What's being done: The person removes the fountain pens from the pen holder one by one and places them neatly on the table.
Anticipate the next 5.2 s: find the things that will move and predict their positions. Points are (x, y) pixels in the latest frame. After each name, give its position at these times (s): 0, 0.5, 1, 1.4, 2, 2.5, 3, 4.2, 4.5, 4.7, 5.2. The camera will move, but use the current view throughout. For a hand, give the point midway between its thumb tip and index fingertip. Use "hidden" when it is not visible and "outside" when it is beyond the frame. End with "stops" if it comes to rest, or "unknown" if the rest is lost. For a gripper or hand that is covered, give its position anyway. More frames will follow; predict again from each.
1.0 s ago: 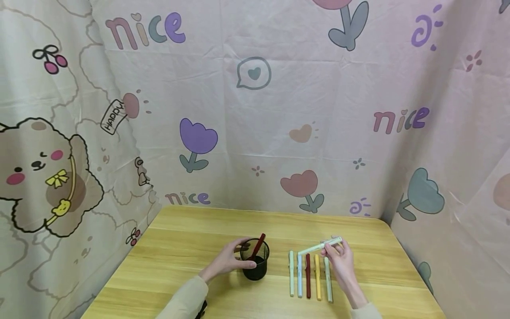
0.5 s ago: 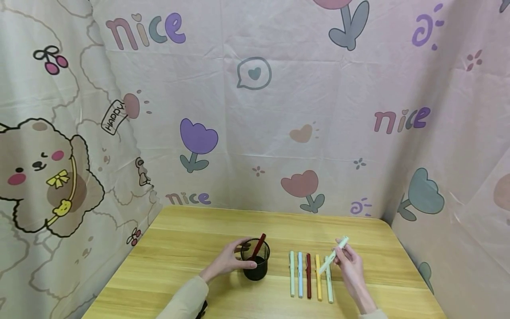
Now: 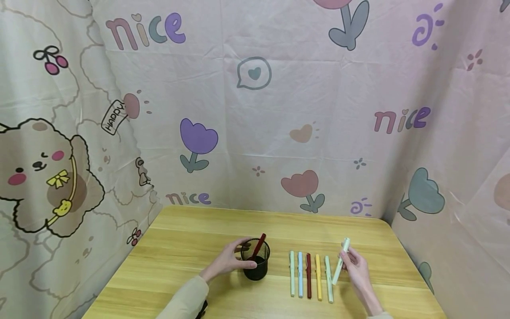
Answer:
pale green fountain pen: (341, 261) (342, 266) (343, 272) (343, 276) (342, 280) stops
right hand: (340, 250) (340, 254) (338, 260) (337, 266) (336, 272) (335, 273) (336, 272) (336, 271) (337, 267) (334, 262) (310, 252)

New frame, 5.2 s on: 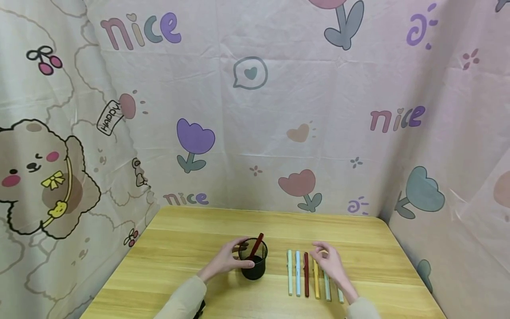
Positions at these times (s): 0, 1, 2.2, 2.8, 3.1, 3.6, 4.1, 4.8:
dark red fountain pen: (256, 247) (256, 247) (257, 249) (259, 247) (264, 243) (271, 238) (276, 240) (300, 244)
right hand: (307, 251) (263, 240) (255, 245) (258, 241) (265, 238) (277, 232) (277, 237) (296, 238)

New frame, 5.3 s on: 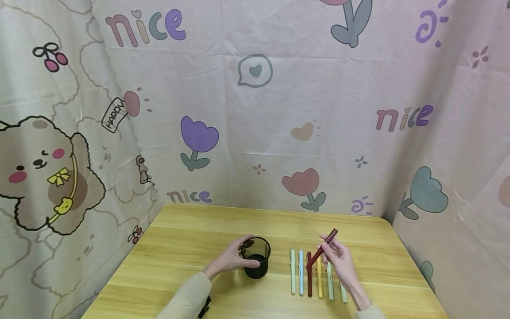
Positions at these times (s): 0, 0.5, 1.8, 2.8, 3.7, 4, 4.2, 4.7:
dark red fountain pen: (322, 249) (337, 251) (356, 270) (354, 277) (353, 279) (353, 279) (353, 279) hidden
right hand: (317, 243) (334, 246) (351, 261) (348, 269) stops

